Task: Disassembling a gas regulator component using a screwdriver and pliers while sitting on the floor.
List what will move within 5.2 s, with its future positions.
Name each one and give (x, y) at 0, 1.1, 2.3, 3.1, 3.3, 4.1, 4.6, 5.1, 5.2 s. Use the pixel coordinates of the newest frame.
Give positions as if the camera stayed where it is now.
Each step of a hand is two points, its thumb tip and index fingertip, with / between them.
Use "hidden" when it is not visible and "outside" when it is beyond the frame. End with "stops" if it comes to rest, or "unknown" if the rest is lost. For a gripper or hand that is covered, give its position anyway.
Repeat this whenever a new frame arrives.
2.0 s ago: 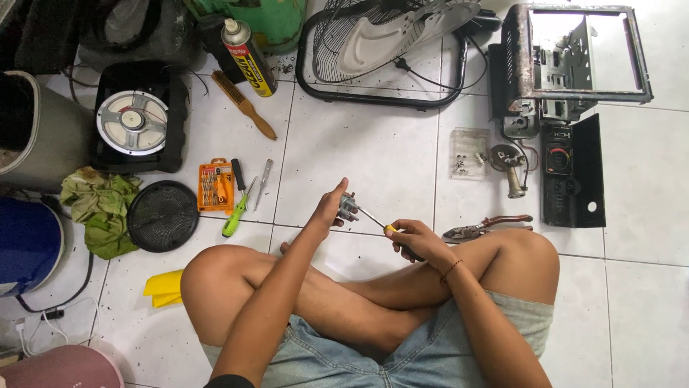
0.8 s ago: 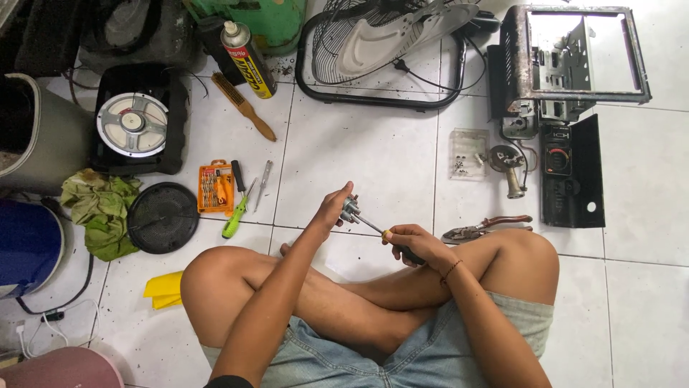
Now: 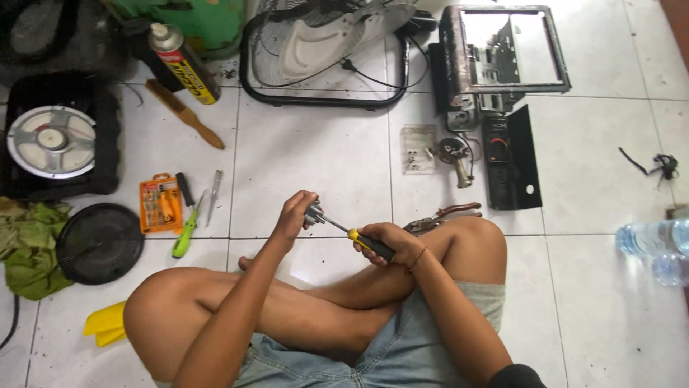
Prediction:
small metal gas regulator: (313, 213) (314, 218) (314, 217) (318, 216) (318, 216) (319, 214) (334, 214) (309, 212) (314, 216)
yellow and black screwdriver: (355, 236) (354, 236) (353, 236) (354, 221) stops
left hand: (314, 193)/(316, 203) (315, 197)/(317, 210) (315, 197)/(316, 208) (320, 195)/(321, 207) (321, 195)/(320, 208) (321, 206)/(324, 202) (338, 225)/(342, 208) (316, 211)/(314, 209) (321, 215)/(318, 213)
right hand: (360, 226)/(357, 246) (354, 240)/(358, 242) (352, 236)/(355, 243) (342, 252)/(340, 238) (338, 244)/(338, 238) (332, 241)/(330, 242) (344, 209)/(341, 210) (346, 228)/(347, 226) (361, 215)/(363, 216)

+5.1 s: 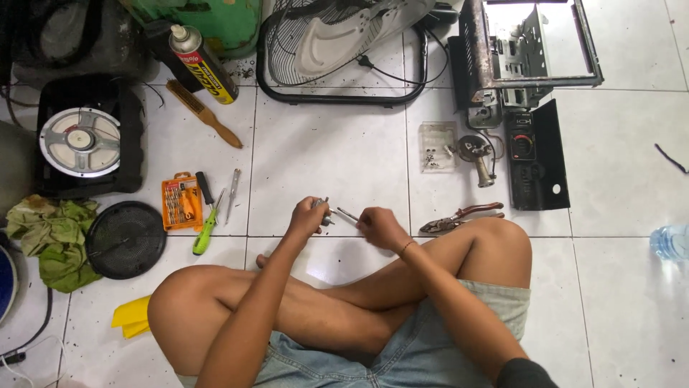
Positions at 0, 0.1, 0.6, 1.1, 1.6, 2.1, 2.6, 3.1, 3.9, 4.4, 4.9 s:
small metal gas regulator: (322, 211) (326, 216) (333, 225) (335, 226) (335, 226) (337, 226) (336, 226) (334, 217) (323, 207) (315, 194) (303, 197)
yellow and black screwdriver: (349, 217) (349, 217) (349, 217) (349, 217) (349, 217) (349, 217) (349, 217) (366, 225) (363, 215) (360, 226) (364, 228)
left hand: (329, 210)/(327, 208) (333, 214)/(331, 212) (338, 230)/(330, 225) (341, 234)/(332, 228) (344, 233)/(333, 228) (344, 232)/(335, 228) (344, 231)/(335, 228) (336, 205)/(344, 204) (317, 196)/(327, 197) (324, 195)/(314, 187) (300, 190)/(298, 189)
right hand: (359, 227)/(360, 226) (374, 215)/(376, 216) (406, 190)/(404, 190) (406, 186)/(406, 186) (408, 185)/(406, 186) (445, 156)/(441, 154) (452, 157)/(446, 160) (377, 243)/(378, 224) (369, 209)/(365, 223) (363, 224)/(366, 238) (368, 234)/(373, 227)

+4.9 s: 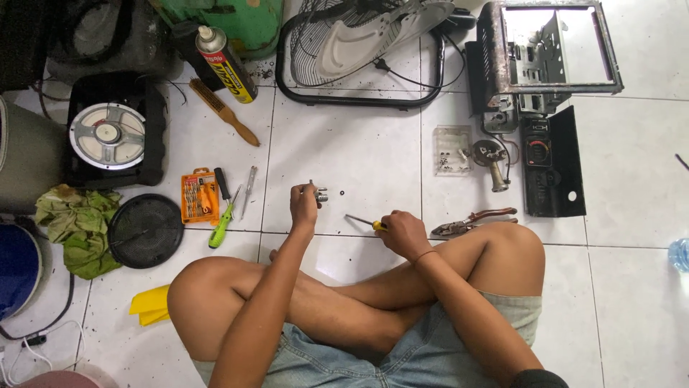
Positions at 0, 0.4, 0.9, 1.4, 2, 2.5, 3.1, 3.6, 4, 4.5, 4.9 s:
small metal gas regulator: (317, 195) (320, 195) (327, 197) (328, 199) (331, 199) (331, 197) (338, 194) (339, 201) (341, 204) (341, 210) (343, 211)
yellow and black screwdriver: (378, 225) (373, 232) (373, 232) (373, 232) (375, 228) (373, 227) (377, 230) (383, 230) (388, 234) (387, 233) (384, 239)
left hand: (315, 188)/(312, 187) (317, 186)/(315, 188) (326, 189)/(325, 190) (328, 188)/(329, 194) (336, 189)/(331, 188) (338, 191)/(332, 189) (350, 196)/(343, 185) (355, 202)/(342, 198) (357, 202)/(349, 206) (358, 209)/(346, 209) (350, 201)/(346, 210)
right hand: (380, 234)/(385, 227) (346, 198)/(342, 195) (458, 168)/(453, 166) (401, 224)/(398, 210) (378, 231)/(377, 228) (377, 227)/(375, 228) (381, 222)/(381, 245) (384, 223)/(389, 249) (394, 224)/(395, 249) (390, 235)/(397, 244) (387, 232)/(394, 246)

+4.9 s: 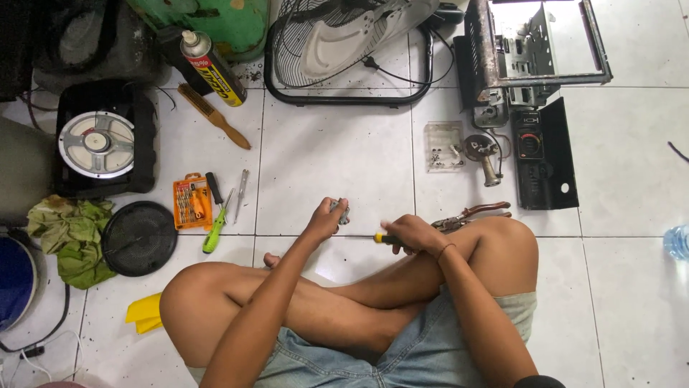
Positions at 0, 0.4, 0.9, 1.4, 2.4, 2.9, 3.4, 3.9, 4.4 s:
right hand: (383, 230)/(391, 244) (384, 226)/(388, 237) (384, 223)/(385, 236) (384, 221)/(388, 237) (381, 234)/(387, 233) (375, 230)/(383, 228) (378, 240)/(383, 226) stops

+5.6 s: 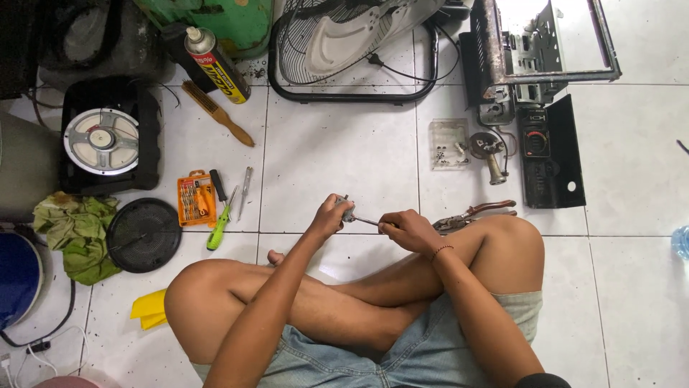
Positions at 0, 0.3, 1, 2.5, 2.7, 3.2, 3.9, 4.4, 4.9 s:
small metal gas regulator: (344, 209) (344, 208) (344, 205) (340, 203) (333, 199) (326, 196) (305, 188) (308, 190) (315, 188)
left hand: (351, 202)/(347, 205) (348, 199)/(346, 202) (352, 204)/(347, 201) (348, 198)/(341, 199) (339, 192)/(333, 195) (332, 189)/(325, 193) (303, 175)/(303, 181) (308, 178)/(307, 185) (317, 177)/(316, 184)
right hand: (385, 227)/(383, 234) (384, 226)/(383, 234) (389, 234)/(388, 234) (386, 236)/(388, 222) (378, 233)/(378, 219) (355, 208)/(350, 191) (355, 196)/(353, 196) (390, 196)/(387, 193) (442, 145)/(443, 142)

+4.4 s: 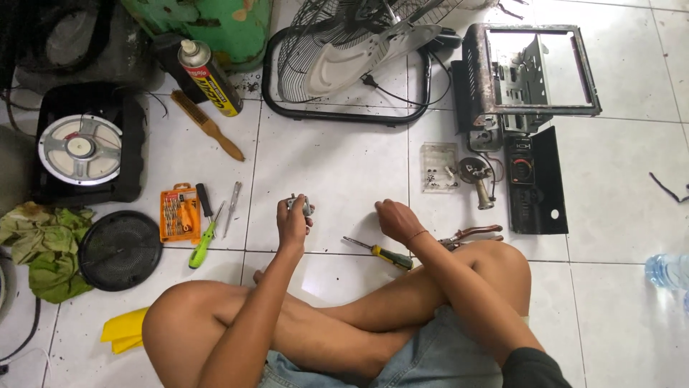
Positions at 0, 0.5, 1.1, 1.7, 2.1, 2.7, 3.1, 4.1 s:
small metal gas regulator: (301, 208) (309, 206) (315, 208) (349, 229) (353, 227) (356, 228) (359, 237) (353, 242)
left hand: (302, 195)/(300, 202) (312, 195)/(309, 202) (318, 195)/(318, 201) (343, 219)/(343, 221) (340, 230)/(343, 226) (345, 234)/(347, 212) (353, 232)/(351, 223) (351, 226)/(355, 230)
right hand: (384, 214)/(381, 211) (436, 165)/(437, 162) (442, 168)/(442, 163) (346, 252)/(353, 217) (363, 231)/(357, 219) (366, 229)/(357, 229) (367, 227)/(361, 233) (358, 237)/(361, 253)

